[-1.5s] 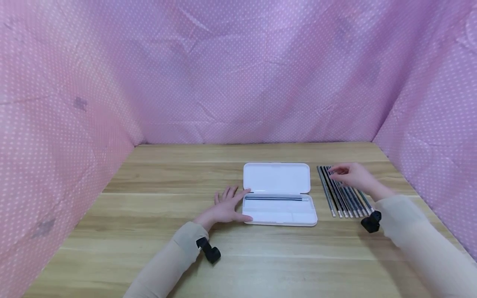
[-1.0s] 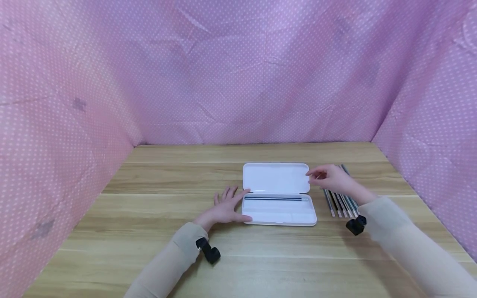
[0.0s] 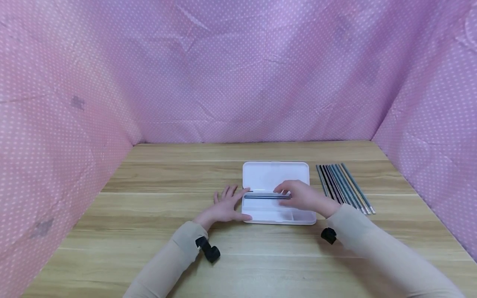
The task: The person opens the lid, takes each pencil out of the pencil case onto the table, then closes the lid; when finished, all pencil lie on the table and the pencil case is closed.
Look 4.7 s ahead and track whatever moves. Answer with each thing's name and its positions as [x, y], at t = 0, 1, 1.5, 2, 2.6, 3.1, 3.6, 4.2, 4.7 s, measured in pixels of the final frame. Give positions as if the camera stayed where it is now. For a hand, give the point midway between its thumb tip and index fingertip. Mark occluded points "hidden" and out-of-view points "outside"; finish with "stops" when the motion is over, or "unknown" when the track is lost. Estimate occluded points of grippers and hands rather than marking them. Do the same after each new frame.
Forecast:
dark striped pencil: [275, 198] [275, 200] [275, 207] [277, 205] [277, 200] [285, 194] [305, 189] [331, 189] [357, 182]
right hand: [275, 200] [275, 209] [274, 211] [276, 212] [275, 206] [282, 199] [301, 191] [327, 188] [352, 179]

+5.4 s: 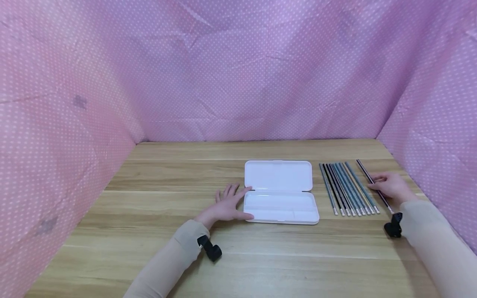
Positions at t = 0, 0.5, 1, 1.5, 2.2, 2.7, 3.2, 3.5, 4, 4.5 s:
right hand: [371, 184] [370, 185] [367, 183] [366, 183] [342, 170] [306, 163] [281, 166] [274, 167] [277, 169] [274, 178]

